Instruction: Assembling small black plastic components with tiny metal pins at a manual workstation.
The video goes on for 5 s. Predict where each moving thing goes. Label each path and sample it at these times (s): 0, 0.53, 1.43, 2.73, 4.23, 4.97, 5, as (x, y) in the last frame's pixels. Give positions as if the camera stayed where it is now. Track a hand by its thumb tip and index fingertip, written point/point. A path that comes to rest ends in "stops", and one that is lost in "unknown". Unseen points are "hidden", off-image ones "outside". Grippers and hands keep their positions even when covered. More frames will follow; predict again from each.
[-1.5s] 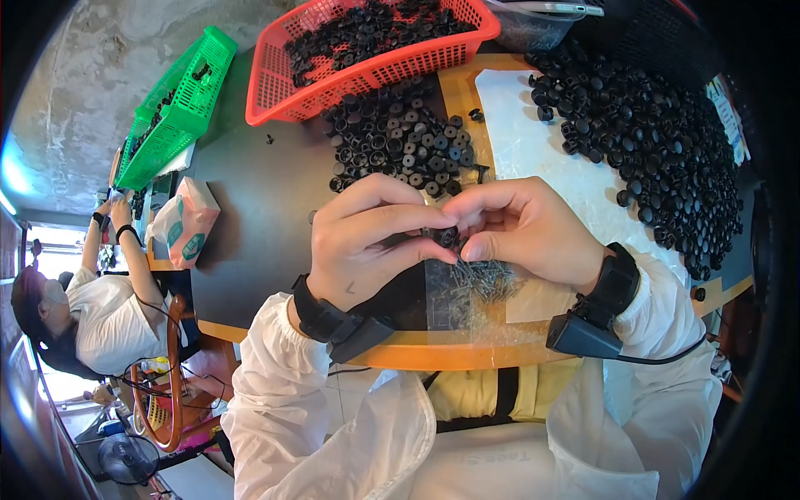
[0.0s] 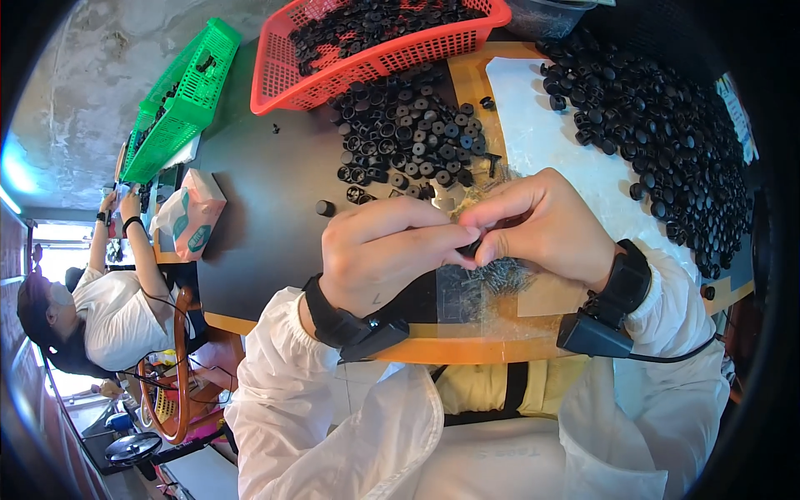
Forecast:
black plastic cap: (469, 247) (473, 254) (498, 256) hidden hidden hidden hidden
black plastic stud: (475, 245) (485, 248) (501, 253) hidden hidden hidden hidden
black plastic stud: hidden hidden hidden (485, 139) (473, 186) (468, 195) (470, 194)
left hand: (455, 250)/(465, 228) (461, 257)/(475, 239) (465, 303)/(455, 218) (446, 225)/(449, 212) (444, 210)/(441, 201) (451, 208)/(451, 192) (450, 207)/(452, 191)
right hand: (478, 250)/(456, 227) (490, 244)/(462, 237) (492, 285)/(508, 258) (489, 157)/(482, 132) (484, 202)/(469, 166) (474, 210)/(465, 167) (475, 209)/(469, 166)

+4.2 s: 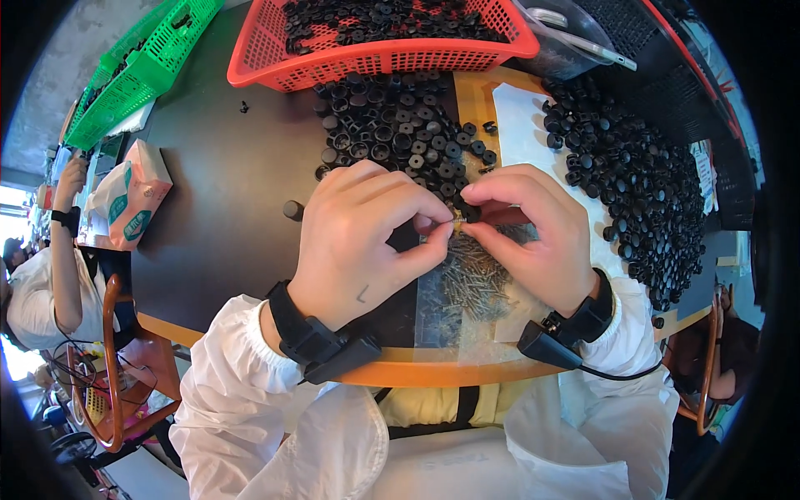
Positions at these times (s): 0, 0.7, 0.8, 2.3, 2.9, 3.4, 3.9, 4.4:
black plastic cap: (292, 210) (292, 210) (292, 210) (292, 210) (289, 203) (459, 200) (456, 217) (459, 217)
black plastic stud: (470, 211) (467, 220) (469, 219) hidden (483, 214) (490, 202) (480, 222) (481, 218)
thin metal pin: (455, 221) hidden hidden hidden (469, 216) (479, 201) (472, 221) (472, 218)
left hand: (431, 230)/(435, 222) (442, 230)/(444, 212) (441, 228)/(445, 212) (448, 270)/(471, 255) (287, 219)/(285, 189) (450, 227)/(458, 174) (443, 240)/(453, 194) (445, 238)/(457, 193)
right hand: (476, 228)/(473, 190) (467, 235)/(472, 192) (469, 235)/(476, 191) (470, 271)/(455, 245) (487, 231)/(480, 198) (484, 224)/(489, 190) (476, 243)/(483, 205) (476, 240)/(483, 208)

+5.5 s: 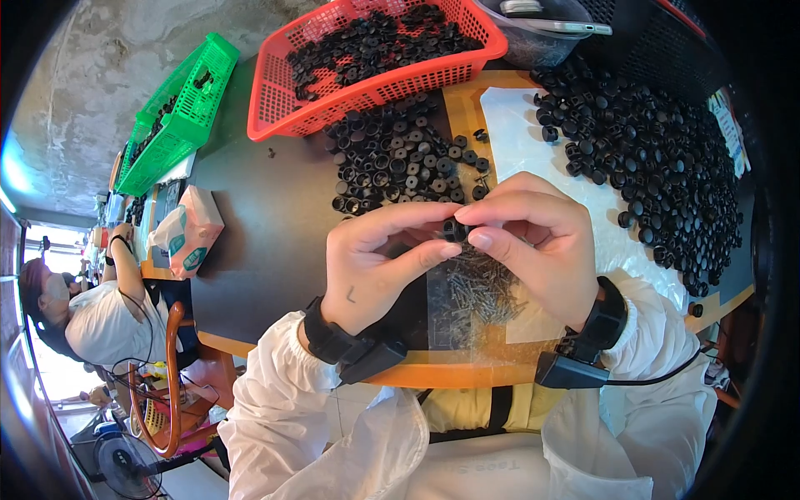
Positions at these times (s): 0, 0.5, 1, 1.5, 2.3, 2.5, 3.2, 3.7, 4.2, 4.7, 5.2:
black plastic cap: (451, 230) (453, 248) (458, 274) (448, 269) (454, 271) (444, 288) (451, 260) (451, 280) (442, 276) (443, 264) (440, 262)
black plastic stud: (461, 231) (463, 247) (474, 268) (460, 267) (464, 267) (462, 282) (463, 254) (462, 276) (460, 267) (458, 258) (455, 258)
left hand: (449, 249)/(449, 204) (456, 271)/(465, 226) (468, 284)/(466, 251) (471, 308)/(445, 246) (459, 279)/(458, 245) (475, 303)/(453, 258) (466, 266)/(441, 242) (461, 289)/(454, 258) (471, 298)/(450, 254) (467, 287)/(440, 241) (468, 282)/(443, 239)
right hand: (473, 243)/(461, 212) (468, 268)/(446, 180) (477, 278)/(456, 233) (465, 278)/(442, 219) (463, 278)/(487, 247) (458, 299)/(478, 258) (464, 237)/(463, 256) (461, 261)/(461, 276) (463, 245)/(460, 282) (464, 249)/(463, 266) (456, 259)/(458, 263)

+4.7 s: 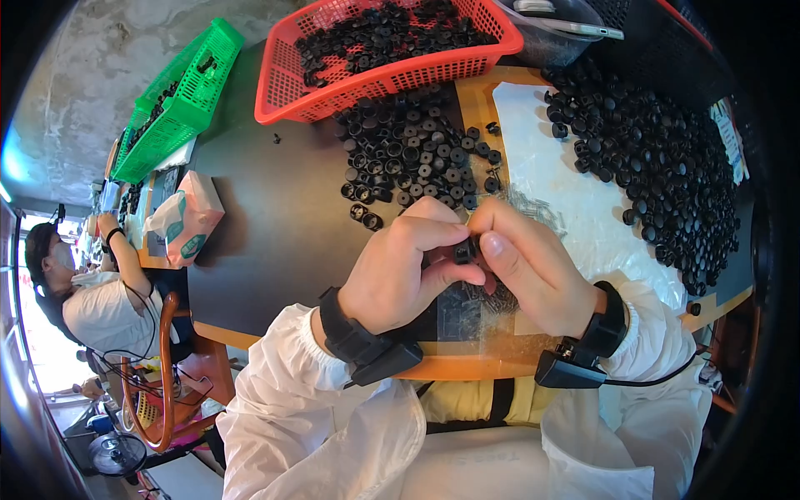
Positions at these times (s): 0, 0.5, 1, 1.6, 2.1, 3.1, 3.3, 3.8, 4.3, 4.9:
black plastic stud: hidden hidden hidden hidden hidden (499, 145) (509, 136) (499, 197) (490, 222) (489, 232)
left hand: (479, 278)/(458, 230) (481, 272)/(461, 227) (479, 280)/(466, 232) (481, 276)/(466, 233) (464, 275)/(473, 250) (445, 218)/(447, 208) (441, 219)/(442, 208) (441, 212)/(437, 203) (464, 233)/(467, 211) (468, 240)/(451, 209)
right hand: (481, 238)/(478, 256) (473, 248)/(472, 253) (479, 242)/(440, 251) (494, 235)/(432, 246) (474, 257)/(451, 273) (501, 157)/(504, 138) (510, 156)/(512, 137) (500, 216)/(496, 190) (490, 242)/(494, 210) (489, 253)/(493, 222)

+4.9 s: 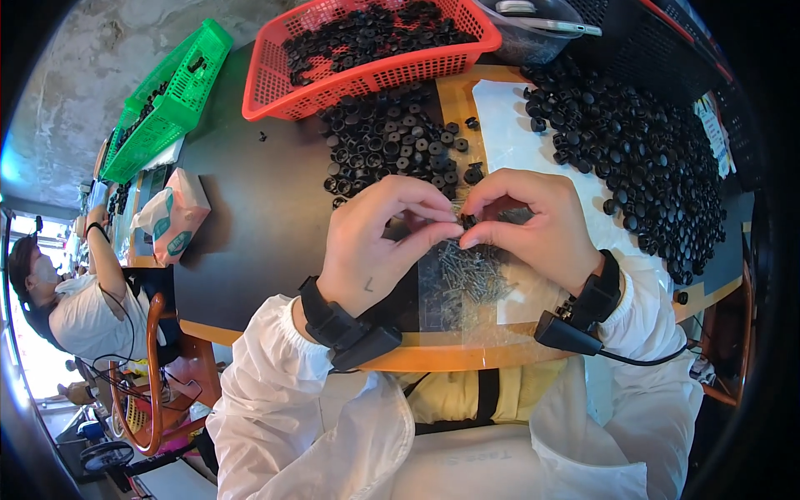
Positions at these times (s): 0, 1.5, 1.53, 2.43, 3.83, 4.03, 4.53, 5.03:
black plastic stud: (469, 221) (463, 216) (463, 215) (458, 226) (456, 238) (462, 247) (473, 260) (500, 173)
black plastic cap: hidden (430, 214) (429, 214) (443, 228) (449, 238) (453, 248) (463, 264) (495, 175)
left hand: (448, 231)/(430, 199) (430, 232)/(426, 196) (430, 230)/(424, 194) (439, 241)/(438, 210) (444, 254)/(442, 214) (448, 267)/(449, 224) (459, 265)/(457, 252) (456, 247)/(447, 202)
right hand: (469, 242)/(472, 212) (466, 234)/(465, 208) (466, 233)/(466, 206) (463, 242)/(461, 215) (467, 245)/(443, 233) (463, 250)/(439, 239) (476, 270)/(460, 258) (508, 193)/(502, 165)

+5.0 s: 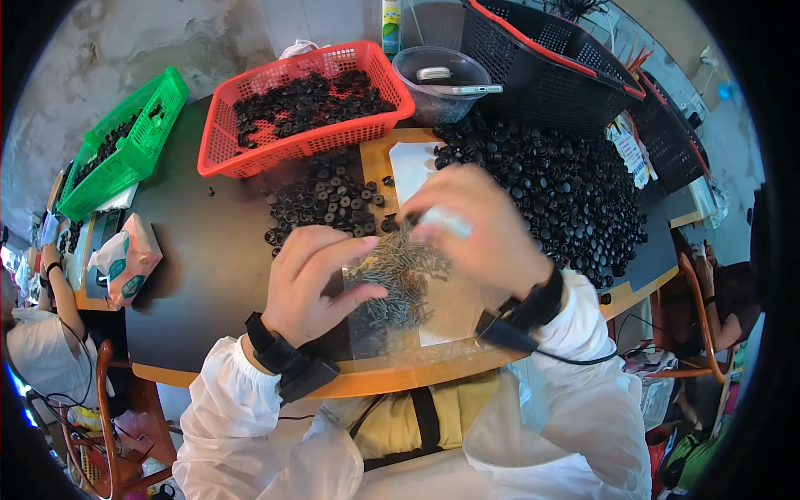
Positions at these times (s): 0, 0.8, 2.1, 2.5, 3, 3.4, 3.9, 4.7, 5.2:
black plastic stud: (388, 181) hidden (390, 256) (386, 264) (388, 255) (408, 219) (399, 235) (376, 258) (377, 254)
thin metal pin: hidden hidden (383, 257) (380, 262) (384, 257) (400, 221) (394, 240) (380, 250) (372, 256)
black plastic cap: hidden hidden hidden hidden hidden hidden (310, 256) (365, 264) (364, 257)
left hand: (380, 281)/(370, 243) (357, 270)/(359, 256) (366, 268)/(367, 254) (368, 269)/(367, 253) (368, 270)/(367, 253) (319, 260)/(290, 249) (304, 269)/(304, 243) (360, 279)/(361, 249) (360, 277)/(354, 247)
right hand: (422, 234)/(415, 211) (402, 184)/(406, 172) (394, 271)/(388, 246) (395, 275)/(389, 248) (398, 273)/(393, 246) (414, 226)/(403, 212) (406, 252)/(398, 226) (386, 270)/(379, 249) (386, 267)/(379, 245)

